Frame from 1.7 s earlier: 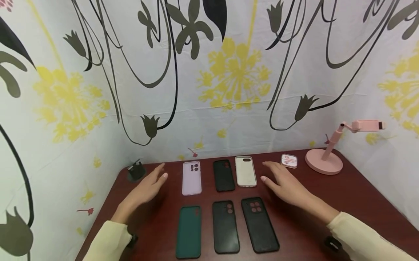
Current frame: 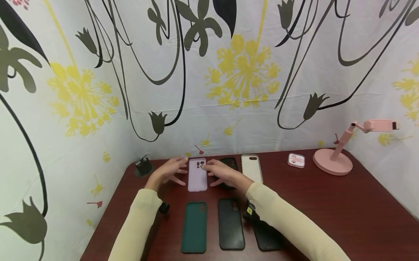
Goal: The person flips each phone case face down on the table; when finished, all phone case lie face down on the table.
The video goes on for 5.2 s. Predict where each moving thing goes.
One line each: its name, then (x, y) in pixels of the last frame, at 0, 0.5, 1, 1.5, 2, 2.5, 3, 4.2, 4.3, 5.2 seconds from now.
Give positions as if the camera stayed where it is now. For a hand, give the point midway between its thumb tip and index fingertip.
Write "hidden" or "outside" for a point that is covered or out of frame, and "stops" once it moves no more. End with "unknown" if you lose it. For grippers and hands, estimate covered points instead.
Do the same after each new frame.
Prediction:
left hand: (190, 160) (193, 162) (193, 161) (192, 159) (190, 157) (190, 157) (195, 158) (201, 163) (201, 163) (201, 169)

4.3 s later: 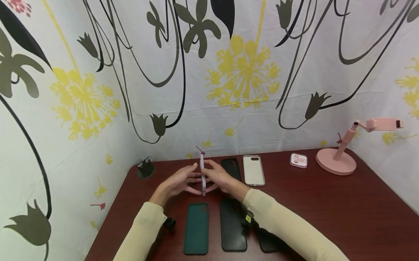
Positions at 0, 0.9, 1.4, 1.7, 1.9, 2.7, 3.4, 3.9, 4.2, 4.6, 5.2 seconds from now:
left hand: (202, 164) (203, 171) (201, 170) (199, 171) (197, 171) (197, 171) (198, 174) (202, 164) (213, 158) (221, 159) (226, 162)
right hand: (205, 167) (212, 168) (212, 167) (212, 169) (212, 170) (213, 175) (212, 176) (227, 160) (235, 158) (239, 160) (236, 165)

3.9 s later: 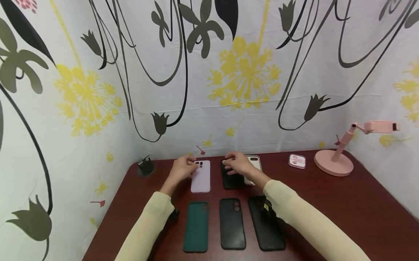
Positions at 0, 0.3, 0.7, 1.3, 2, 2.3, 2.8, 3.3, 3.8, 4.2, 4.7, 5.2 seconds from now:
left hand: (202, 163) (213, 158) (221, 159) (226, 162) (226, 160) (224, 159) (219, 157) (224, 157) (228, 157) (228, 157) (228, 156) (223, 158)
right hand: (227, 160) (235, 157) (239, 160) (236, 165) (235, 166) (234, 166) (231, 167) (230, 167) (229, 164) (233, 164) (235, 164) (237, 164)

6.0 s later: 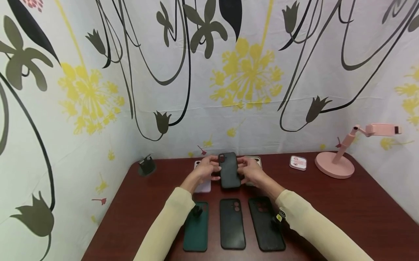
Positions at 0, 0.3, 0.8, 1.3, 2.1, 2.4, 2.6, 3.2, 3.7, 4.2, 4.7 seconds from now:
left hand: (224, 162) (223, 161) (223, 163) (223, 165) (224, 167) (226, 163) (229, 159) (244, 156) (249, 156) (252, 157) (252, 157)
right hand: (240, 165) (237, 167) (238, 168) (238, 170) (237, 167) (243, 161) (251, 157) (264, 160) (264, 162) stops

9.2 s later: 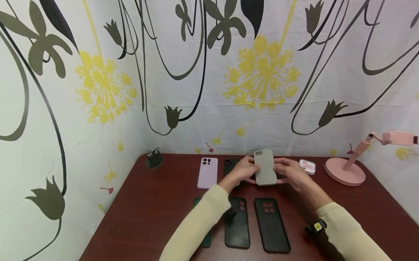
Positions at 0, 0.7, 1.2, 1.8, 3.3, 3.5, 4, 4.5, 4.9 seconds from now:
cream phone case: (265, 167) (263, 171) (262, 173) stops
left hand: (262, 163) (259, 167) (258, 169) (258, 172) (258, 189) (258, 195) (265, 209) stops
right hand: (276, 163) (275, 170) (273, 173) (274, 173) (267, 188) (274, 194) (283, 206) stops

